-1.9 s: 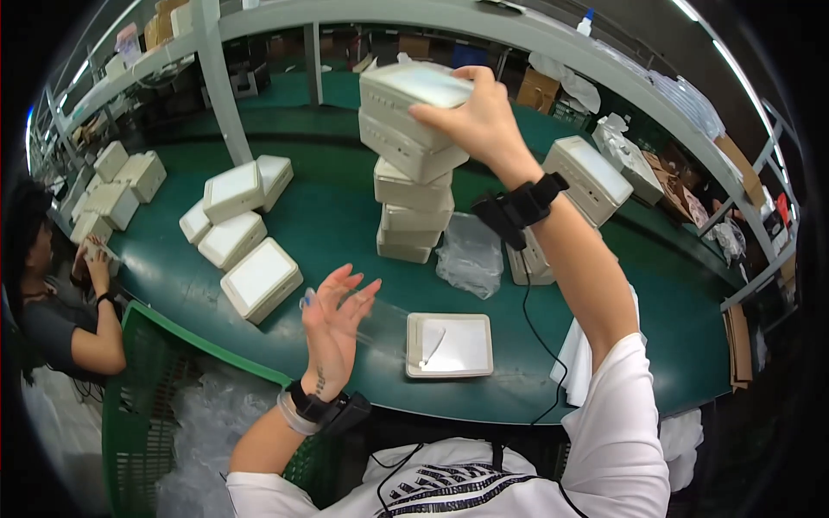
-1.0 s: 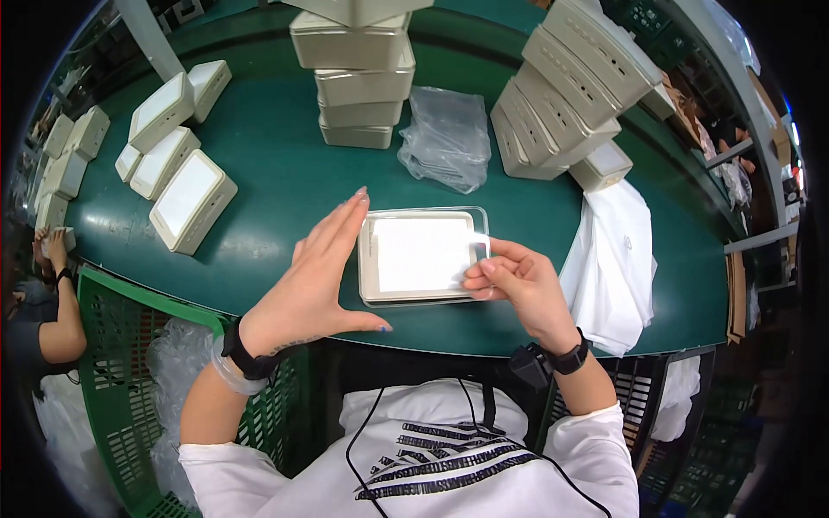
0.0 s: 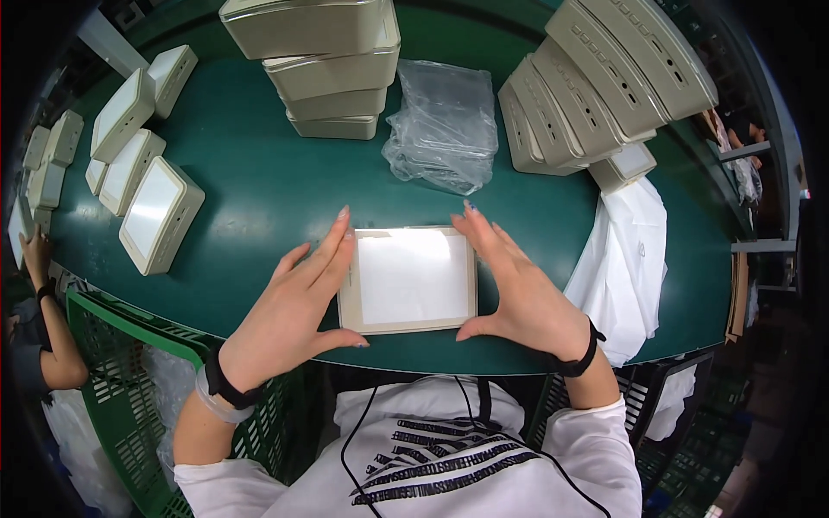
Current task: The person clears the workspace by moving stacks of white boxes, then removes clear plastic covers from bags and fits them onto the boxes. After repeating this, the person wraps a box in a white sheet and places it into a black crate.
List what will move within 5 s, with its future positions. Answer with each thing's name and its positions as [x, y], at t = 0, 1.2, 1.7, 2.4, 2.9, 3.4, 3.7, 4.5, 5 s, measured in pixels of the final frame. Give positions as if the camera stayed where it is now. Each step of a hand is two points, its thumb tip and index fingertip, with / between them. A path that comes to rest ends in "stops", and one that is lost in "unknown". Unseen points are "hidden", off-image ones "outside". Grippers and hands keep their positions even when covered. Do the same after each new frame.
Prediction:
white box: [408, 278] [405, 279] [223, 99] [249, 94] stops
white box: [162, 215] [162, 215] [162, 215] [166, 216] [542, 236] [531, 235] [531, 235] [525, 235] [549, 227]
white box: hidden hidden hidden hidden hidden [87, 249] [129, 240] [415, 239] [425, 246]
clear plastic cover: [408, 277] [404, 271] [220, 82] [248, 85] stops
left hand: [356, 351]/[352, 230] [376, 316]/[382, 201] [248, 91]/[192, 97] [180, 243]/[152, 176] [526, 274]/[544, 191] [103, 187]/[102, 118] [120, 266]/[122, 202] [440, 216]/[443, 192] [396, 309]/[401, 201]
right hand: [461, 336]/[469, 205] [532, 330]/[555, 280] [518, 365]/[519, 347] [491, 364]/[485, 351] [510, 373]/[506, 363] [498, 347]/[494, 339] [474, 349]/[469, 340] [539, 274]/[535, 196] [562, 273]/[560, 196]

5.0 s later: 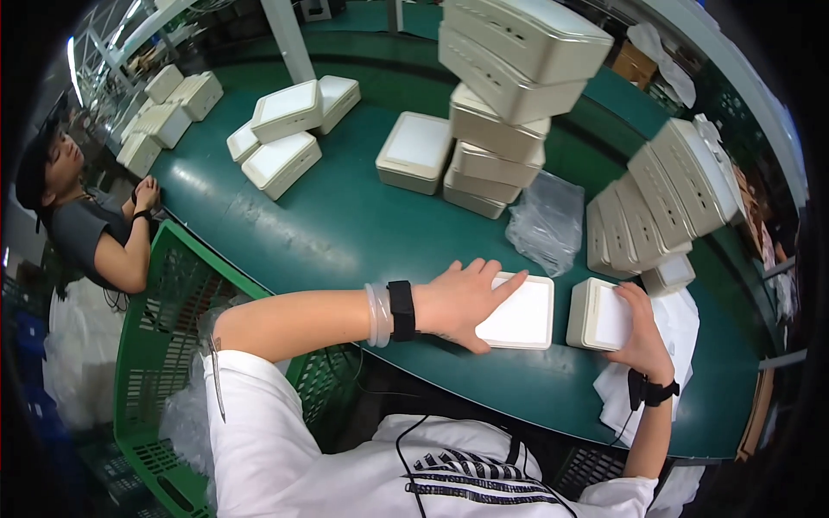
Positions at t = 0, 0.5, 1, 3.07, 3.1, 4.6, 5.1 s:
white box: [510, 311] [509, 326] [494, 317] [594, 407] stops
white box: [286, 110] [308, 110] [327, 132] [542, 299] stops
clear plastic cover: hidden hidden hidden hidden hidden [650, 331] [632, 365]
clear plastic bag: [545, 224] [545, 224] [545, 224] [545, 224] [545, 224] [620, 262] [601, 300]
left hand: [481, 348]/[507, 270] [285, 143]/[296, 85] [307, 168]/[323, 93] [526, 258]/[533, 232] [530, 251]/[535, 226] [612, 336]/[601, 275] [565, 387]/[576, 368]
right hand: [604, 356]/[614, 292] [602, 378]/[627, 338] [508, 349]/[505, 283] [630, 415]/[640, 398] [629, 412]/[639, 394] [656, 347]/[658, 314] [664, 431]/[662, 313]

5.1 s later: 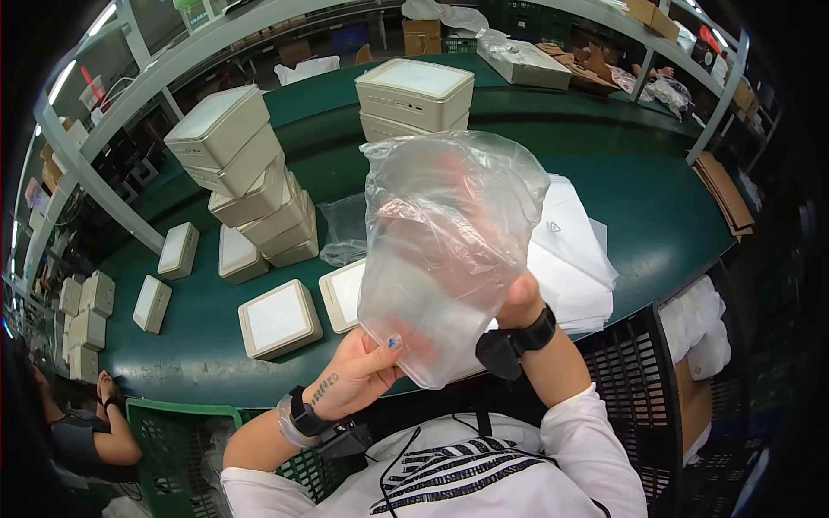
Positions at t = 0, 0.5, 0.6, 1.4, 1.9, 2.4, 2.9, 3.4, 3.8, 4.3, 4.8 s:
clear plastic cover: [434, 278] [404, 268] [400, 266] [400, 282] [411, 323] [425, 324] [498, 290] [534, 295] [526, 307] [489, 319] [473, 338]
clear plastic bag: [443, 246] [391, 318] [389, 320] [369, 338] [368, 363] [371, 354] [270, 298] [291, 308] [296, 319] [344, 443] [377, 456]
left hand: [393, 338]/[413, 316] [376, 348]/[392, 310] [370, 344]/[383, 303] [372, 351]/[366, 325] [366, 369]/[368, 339] [337, 345]/[364, 333] [257, 310]/[273, 289] [268, 311]/[287, 299] [276, 313]/[292, 298] [355, 357]/[381, 354] [412, 383]/[400, 321]
right hand: [496, 307]/[424, 219] [421, 411]/[371, 318] [443, 430]/[379, 316] [481, 198]/[521, 140] [465, 357]/[411, 264] [474, 372]/[438, 282] [547, 358]/[596, 242] [607, 319]/[514, 329] [597, 327]/[516, 337] [564, 336]/[497, 341] [515, 370]/[506, 309]

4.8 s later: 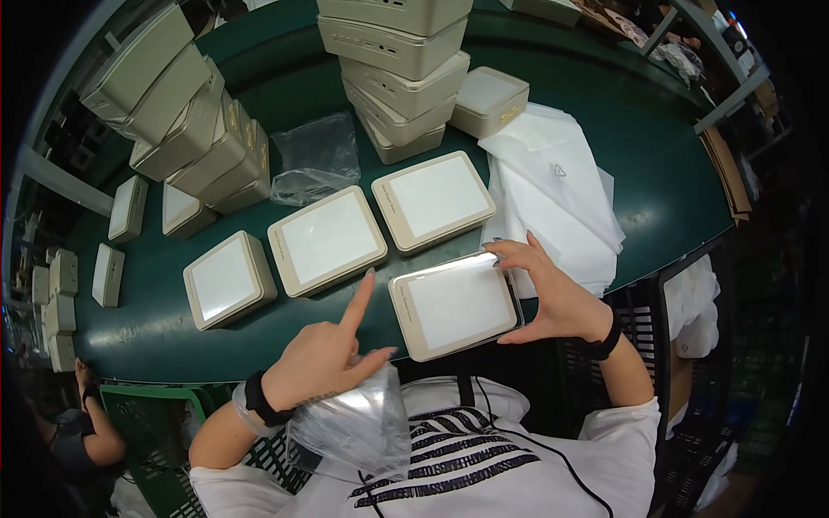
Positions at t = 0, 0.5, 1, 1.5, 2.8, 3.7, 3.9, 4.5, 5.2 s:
white box: [453, 306] [455, 305] [455, 305] [454, 308] [163, 211] stops
clear plastic cover: [457, 302] [456, 304] [455, 304] [454, 310] [154, 208] stops
clear plastic cover: [347, 427] [367, 415] [344, 414] [320, 412] [281, 338] [416, 265] [422, 280] [422, 293] [450, 222]
clear plastic bag: [350, 425] [369, 432] [376, 441] [340, 418] [314, 301] [178, 427] hidden hidden hidden
left hand: [383, 356]/[367, 278] [417, 370]/[387, 273] [420, 382]/[392, 275] [347, 368]/[331, 301] [206, 298]/[222, 301] [107, 426]/[99, 426] [110, 325]/[111, 301] [299, 203]/[363, 203] [435, 314]/[438, 203]
right hand: [505, 340]/[500, 269] [503, 343]/[491, 262] [506, 344]/[490, 258] [502, 336]/[452, 283] [286, 257]/[284, 257] [486, 280]/[473, 271] [498, 294]/[485, 283] [499, 302]/[486, 293] [520, 220]/[505, 210]

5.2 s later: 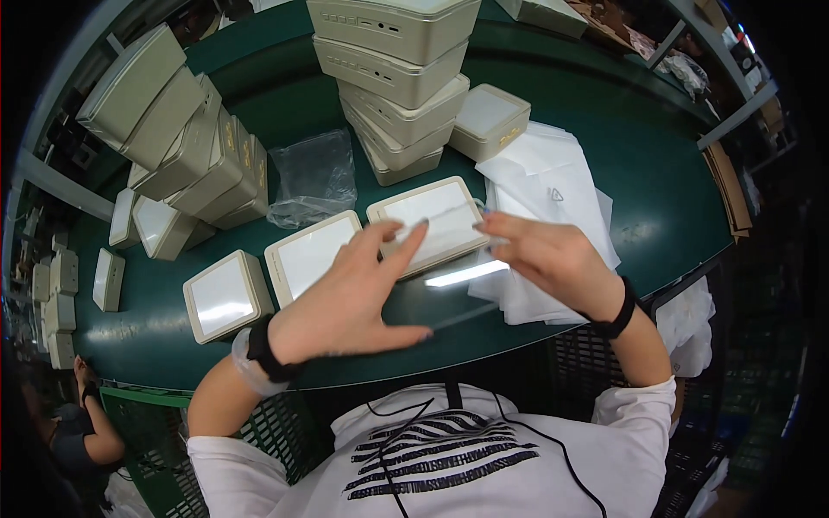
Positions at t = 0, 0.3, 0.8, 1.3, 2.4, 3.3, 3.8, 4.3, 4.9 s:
white box: [430, 224] [430, 224] [430, 225] [428, 224] [428, 224] [321, 435] [112, 225] [126, 215] [126, 215]
white box: [313, 258] [313, 258] [313, 258] [313, 258] [313, 258] [313, 258] [313, 258] [316, 267] [427, 285]
white box: [227, 297] [227, 297] [227, 297] [227, 297] [227, 297] [227, 297] [227, 297] [227, 297] [301, 324]
clear plastic cover: [440, 253] [429, 222] [428, 218] [427, 219] [425, 220] [311, 451] [100, 221] [115, 212] [115, 212]
left hand: [422, 343]/[429, 233] [414, 272]/[407, 196] [410, 282]/[393, 195] [405, 284]/[393, 193] [405, 290]/[388, 195] [326, 456]/[334, 391] [98, 243]/[118, 228] [189, 275]/[166, 239] [304, 352]/[302, 268]
right hand: [511, 251]/[495, 244] [503, 224]/[487, 181] [485, 255]/[449, 167] [487, 254]/[455, 170] [485, 260]/[458, 179] [419, 392]/[310, 377] [409, 394]/[341, 334] [344, 301]/[286, 241] [419, 316]/[377, 261]

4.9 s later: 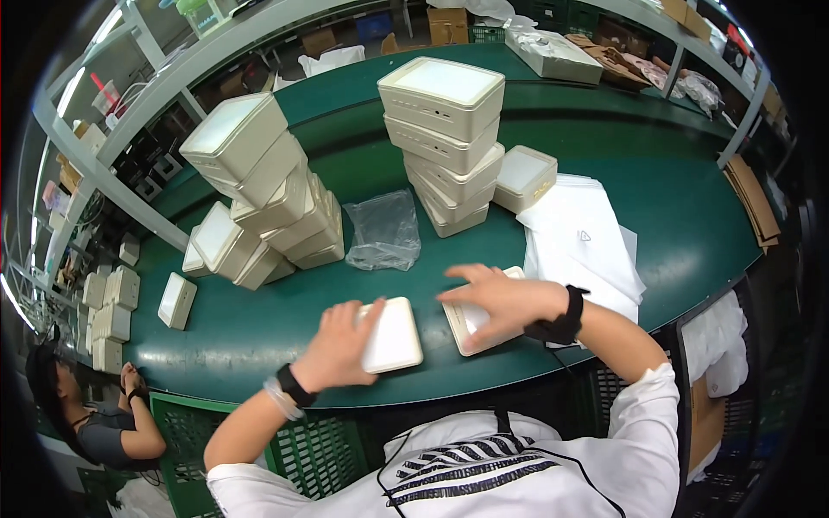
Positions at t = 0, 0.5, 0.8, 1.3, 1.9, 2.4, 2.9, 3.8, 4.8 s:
white box: [382, 337] [349, 337] stops
clear plastic bag: [382, 231] [357, 260] [411, 330] [438, 329] [404, 377] [401, 376] [297, 336] hidden hidden
nested clear plastic covers: hidden [353, 280] [409, 353] [429, 352] [416, 367] [432, 342] [450, 328] [411, 362] [421, 374]
left hand: [374, 373]/[379, 300] [357, 317]/[333, 277] [339, 396]/[377, 335] [376, 368]/[395, 354] [366, 373]/[382, 351] [371, 365]/[387, 353] [232, 346]/[232, 336] [391, 443]/[330, 302] [383, 454]/[346, 330]
right hand: [475, 341]/[442, 296] [390, 234]/[361, 223] [441, 312]/[397, 269] [524, 329]/[434, 239] [400, 454]/[382, 331] [422, 450]/[384, 400] [507, 326]/[524, 277] [465, 354]/[474, 307] [459, 427]/[540, 314]

